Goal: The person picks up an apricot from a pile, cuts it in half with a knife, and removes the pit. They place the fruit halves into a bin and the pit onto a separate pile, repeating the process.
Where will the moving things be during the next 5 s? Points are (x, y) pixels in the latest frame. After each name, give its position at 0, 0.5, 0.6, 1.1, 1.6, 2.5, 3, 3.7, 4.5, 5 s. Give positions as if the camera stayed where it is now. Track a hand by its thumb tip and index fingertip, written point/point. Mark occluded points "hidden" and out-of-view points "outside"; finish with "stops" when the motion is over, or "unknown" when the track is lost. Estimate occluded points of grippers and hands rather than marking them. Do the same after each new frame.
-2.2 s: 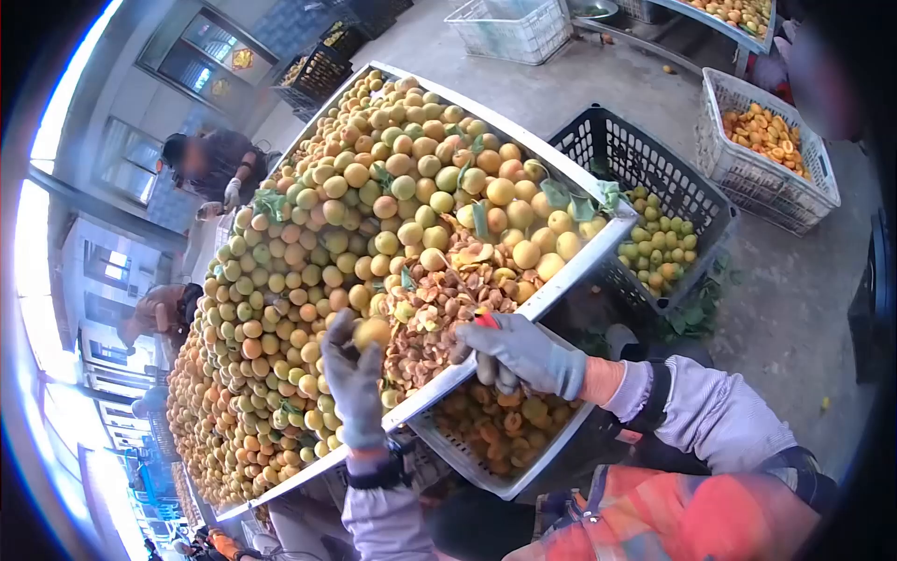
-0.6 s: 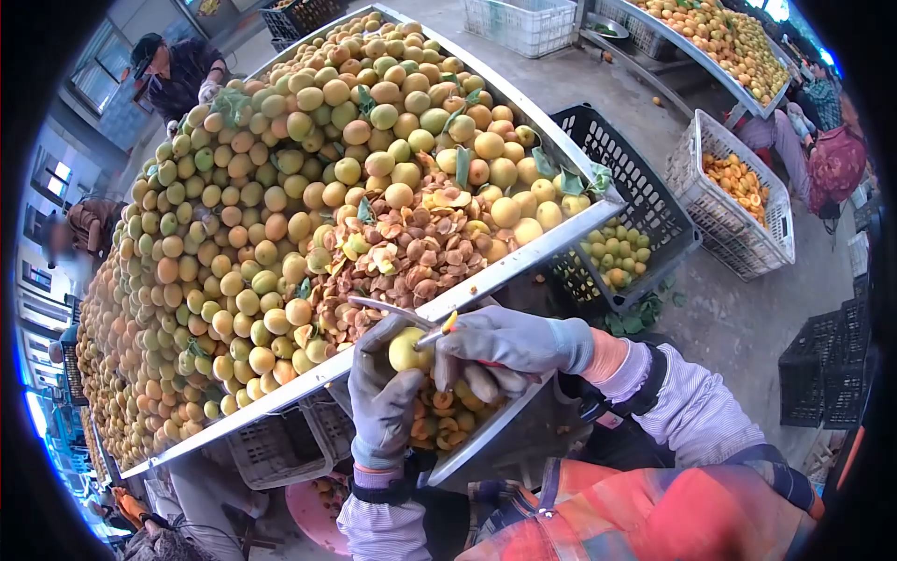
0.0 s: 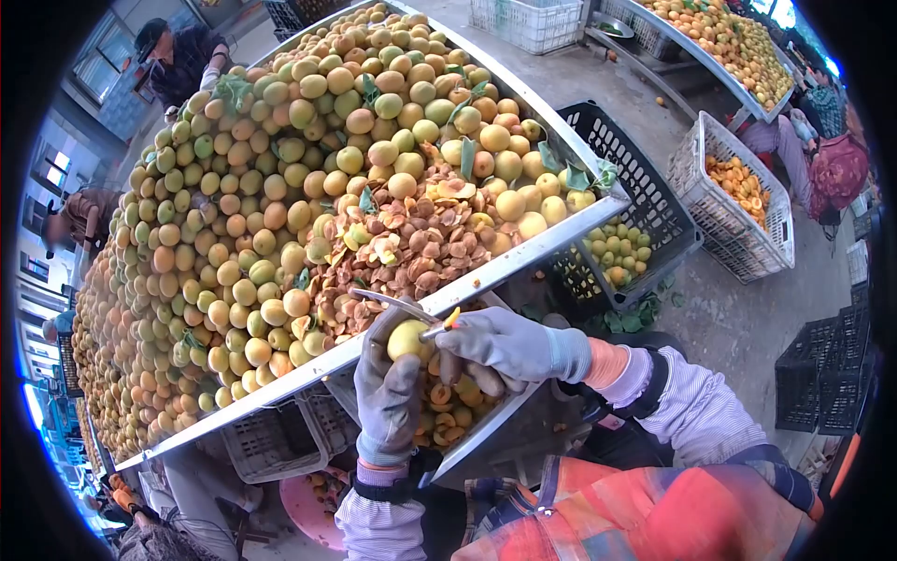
red-handled knife: (435, 325) (431, 336) (430, 332) (451, 320) (425, 346) (424, 358) (428, 363) (429, 362) (431, 362) (433, 355)
yellow-orange apricot: (411, 342) (408, 350) (408, 349) (409, 343) (384, 331) (387, 334) (394, 337) (397, 339) (403, 343) (404, 335)
left hand: (406, 360)/(401, 311) (398, 358)/(411, 317) (400, 359)/(410, 317) (380, 356)/(398, 306) (379, 354)/(368, 305) (388, 347)/(369, 299) (370, 344)/(388, 308) (389, 344)/(396, 312) (382, 335)/(414, 328) (409, 338)/(406, 310)
right hand: (442, 338)/(446, 372) (428, 352)/(425, 368) (427, 343)/(423, 365) (476, 302)/(494, 370) (434, 361)/(451, 404) (425, 374)/(429, 383) (422, 380)/(426, 379) (421, 382)/(427, 380) (423, 379)/(430, 387) (425, 370)/(441, 389)

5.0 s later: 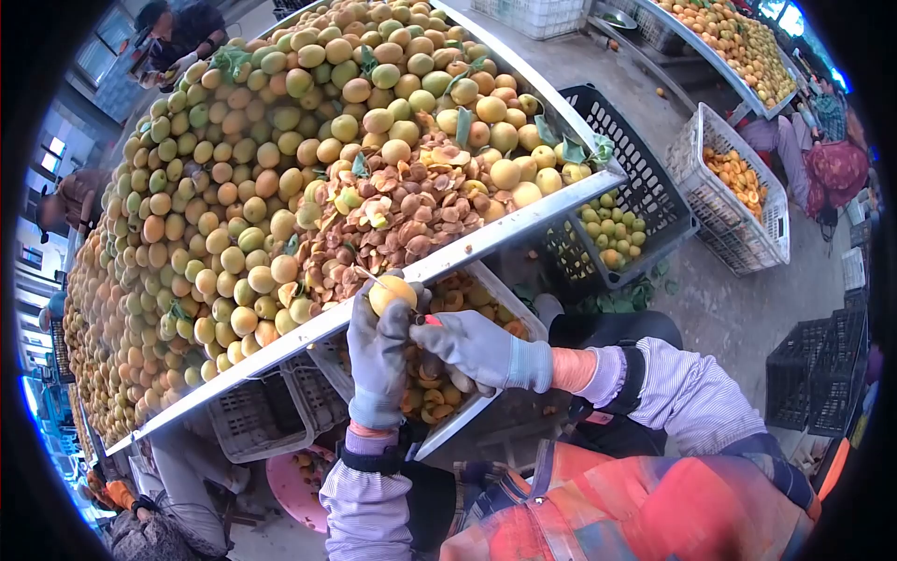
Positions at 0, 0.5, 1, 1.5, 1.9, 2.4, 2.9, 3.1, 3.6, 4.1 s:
red-handled knife: (422, 318) (416, 329) (418, 330) (448, 256) (420, 274) (404, 268) (415, 244) (422, 254) (455, 215) (461, 218)
yellow-orange apricot: (392, 297) (389, 302) (388, 305) (392, 317) (410, 318) (394, 312) (375, 329) (363, 324) (407, 334) (452, 364)
left hand: (397, 300)/(395, 274) (354, 296)/(419, 291) (354, 299)/(407, 290) (377, 324)/(381, 284) (422, 323)/(389, 292) (384, 302)/(384, 289) (339, 302)/(391, 316) (315, 302)/(384, 303) (371, 307)/(420, 302) (428, 333)/(463, 326)
right hand: (413, 333)/(429, 356) (406, 348)/(416, 366) (407, 345)/(424, 362) (435, 272)/(426, 288) (399, 295)/(404, 287) (379, 281)/(397, 290) (392, 292)/(385, 268) (402, 279)/(394, 280) (427, 232)/(407, 260) (437, 230)/(427, 298)

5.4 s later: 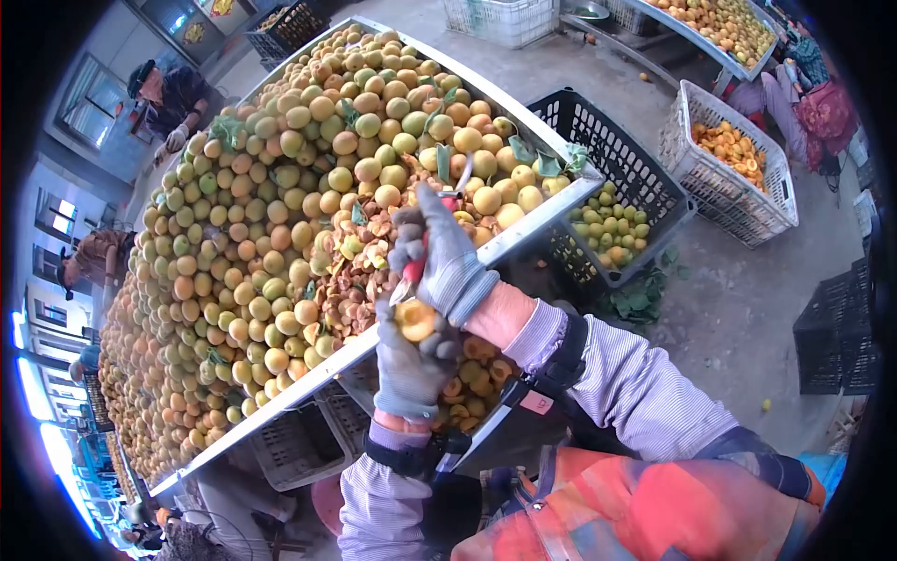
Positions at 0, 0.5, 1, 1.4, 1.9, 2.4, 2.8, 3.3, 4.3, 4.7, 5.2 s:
red-handled knife: (444, 210) (440, 206) (409, 273) (407, 287) (393, 317) (388, 340) (389, 344) (398, 338) (400, 341) (406, 348) (406, 347)
yellow-green apricot: hidden hidden hidden hidden hidden (274, 359) (304, 337) (351, 323) (356, 323) (359, 326) (368, 325)
left hand: (381, 299)/(422, 310) (426, 355)/(432, 343) (647, 386)/(653, 365) (694, 539)/(657, 539) (302, 361)/(281, 330) (284, 356)/(262, 345) (289, 356)/(282, 320) (353, 338)/(333, 301) (358, 335)/(343, 299) (355, 336)/(353, 298) (348, 334)/(374, 301)
right hand: (427, 182)/(407, 214) (411, 207)/(403, 245) (388, 286)/(403, 316) (386, 300)/(402, 331) (373, 340)/(390, 343) (375, 356)/(398, 365) (378, 358)/(395, 375) (389, 347)/(409, 372) (391, 350)/(411, 374) (396, 362)/(414, 374) (395, 357)/(418, 375)

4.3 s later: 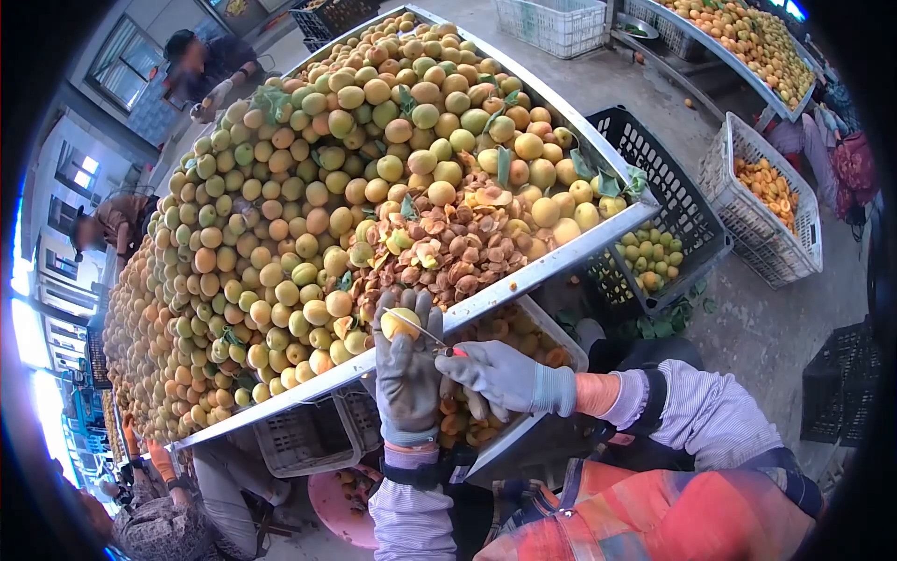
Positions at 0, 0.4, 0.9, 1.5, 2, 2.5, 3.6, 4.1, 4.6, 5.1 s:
yellow-green apricot: (401, 325) (406, 330) (415, 329) (425, 333) (429, 337) (435, 336) (438, 337) (434, 338) (440, 333) (436, 340)
left hand: (405, 340)/(387, 297) (403, 341)/(399, 298) (394, 337)/(422, 304) (397, 336)/(435, 311) (409, 336)/(434, 310) (425, 335)/(441, 313) (438, 341)/(444, 314) (431, 333)/(444, 326) (410, 331)/(452, 323) (403, 331)/(461, 325)
right hand: (444, 361)/(454, 385) (441, 371)/(454, 384) (443, 367)/(462, 387) (444, 367)/(458, 386) (448, 369)/(461, 381) (454, 371)/(464, 381) (457, 373)/(465, 387) (458, 367)/(472, 414) (460, 362)/(470, 411) (445, 376)/(455, 389)

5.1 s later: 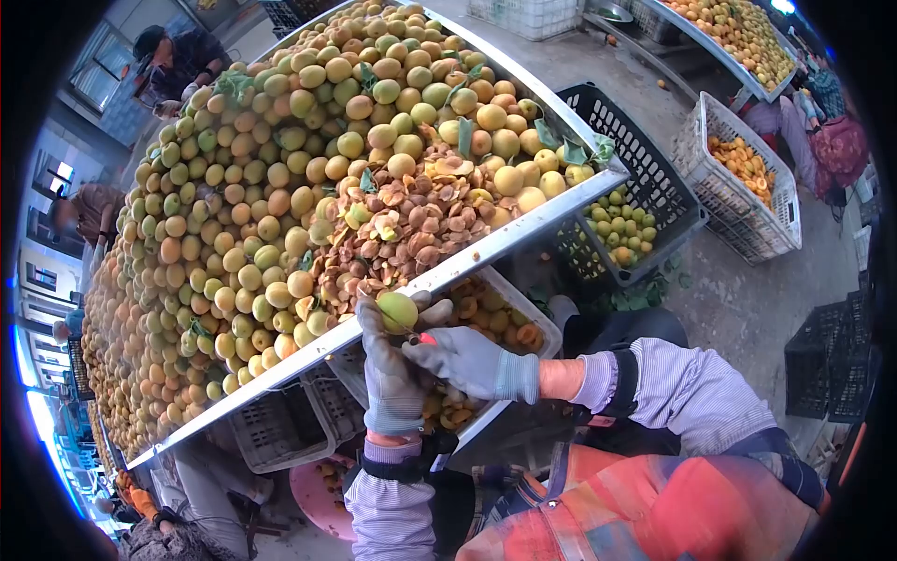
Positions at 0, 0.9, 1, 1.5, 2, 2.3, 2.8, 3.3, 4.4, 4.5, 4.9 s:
red-handled knife: (418, 338) (407, 337) (417, 339) (444, 272) (442, 276) (425, 276) (421, 271) (368, 290) (469, 212) (464, 218) (447, 249)
yellow-green apricot: (395, 313) (391, 312) (376, 309) (441, 320) (425, 317) (412, 316) (402, 305) hidden (434, 345) (436, 347) (446, 352)
left hand: (360, 305)/(423, 297) (356, 307)/(412, 288) (352, 309)/(390, 282) (471, 327)/(421, 284) (428, 318)/(421, 298) (411, 322)/(401, 293) (405, 312)/(400, 284) (412, 340)/(371, 306) (447, 336)/(429, 317) (464, 347)/(433, 316) (472, 344)/(435, 306)
right hand: (408, 352)/(420, 366) (412, 346)/(438, 402) (406, 355)/(429, 386) (434, 281)/(429, 304) (417, 276)/(423, 304) (405, 278)/(413, 304) (396, 270)/(418, 294) (366, 313)/(390, 300) (433, 267)/(405, 221) (425, 274)/(402, 225) (394, 259)/(405, 295)

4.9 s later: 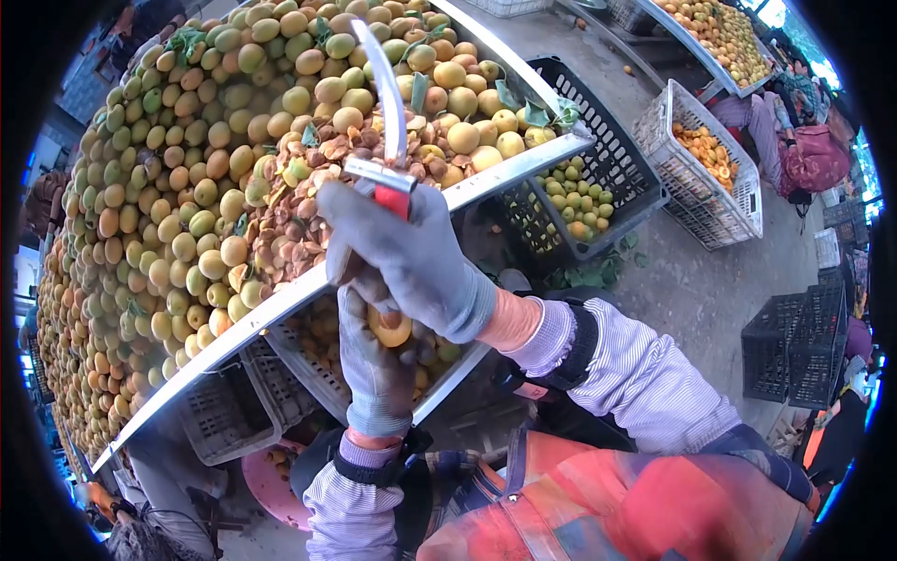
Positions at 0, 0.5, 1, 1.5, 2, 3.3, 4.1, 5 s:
red-handled knife: (391, 191) (362, 226) (406, 176) (385, 189) (345, 295) (380, 163) (338, 276) (340, 281)
pale yellow apricot: hidden hidden hidden hidden hidden (233, 200) (281, 276) (283, 272)
left hand: (419, 313)/(377, 269) (408, 330)/(377, 292) (366, 299)/(397, 290) (360, 301)/(398, 299) (322, 285)/(352, 284) (240, 199)/(227, 189) (269, 291)/(260, 236) (279, 288)/(260, 236)
right hand: (326, 200)/(339, 249) (302, 232)/(325, 268) (371, 175)/(384, 232) (349, 183)/(363, 242) (338, 336)/(341, 313) (365, 176)/(376, 193) (337, 290)/(346, 317) (333, 296)/(346, 314)

